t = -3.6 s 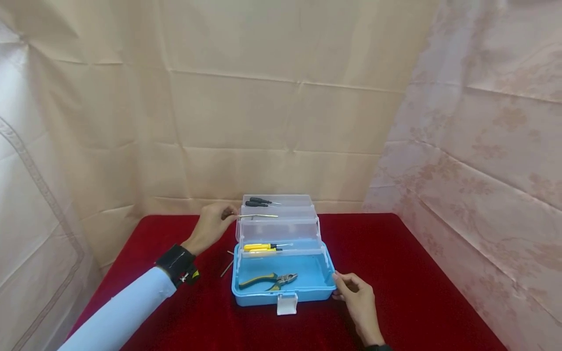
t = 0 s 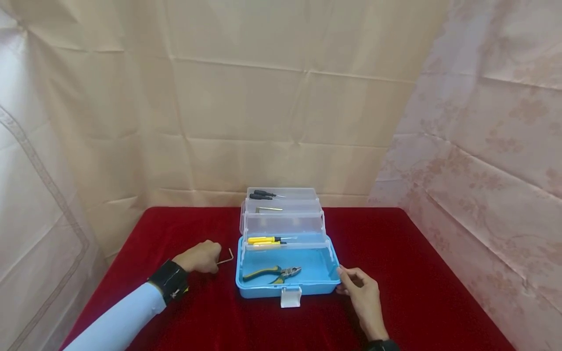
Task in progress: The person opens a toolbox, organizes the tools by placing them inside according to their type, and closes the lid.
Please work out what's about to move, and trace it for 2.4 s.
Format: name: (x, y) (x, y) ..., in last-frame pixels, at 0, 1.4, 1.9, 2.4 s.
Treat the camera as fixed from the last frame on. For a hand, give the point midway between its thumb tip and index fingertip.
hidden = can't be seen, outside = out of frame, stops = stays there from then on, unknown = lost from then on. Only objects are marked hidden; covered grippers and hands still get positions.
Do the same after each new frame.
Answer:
small metal hex key: (227, 259) (219, 232) (221, 221) (231, 213)
left hand: (218, 270) (212, 239) (215, 229) (225, 220)

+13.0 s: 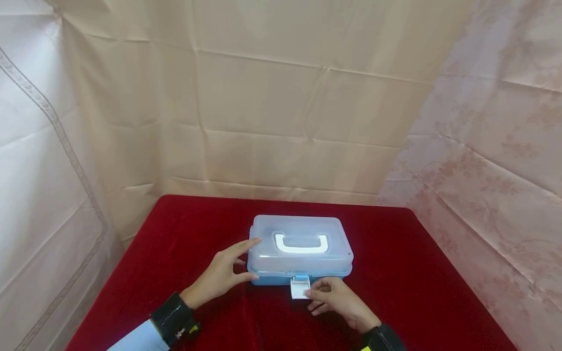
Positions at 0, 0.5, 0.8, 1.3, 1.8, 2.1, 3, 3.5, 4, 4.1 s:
right hand: (307, 292) (305, 291) (306, 287) (308, 280) (298, 279) (295, 281) (295, 282) (303, 277) (348, 247) (348, 245)

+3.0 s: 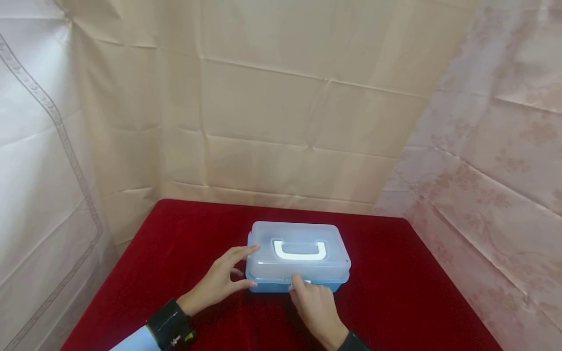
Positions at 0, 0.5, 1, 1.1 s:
right hand: (295, 289) (303, 284) (347, 254) (347, 253)

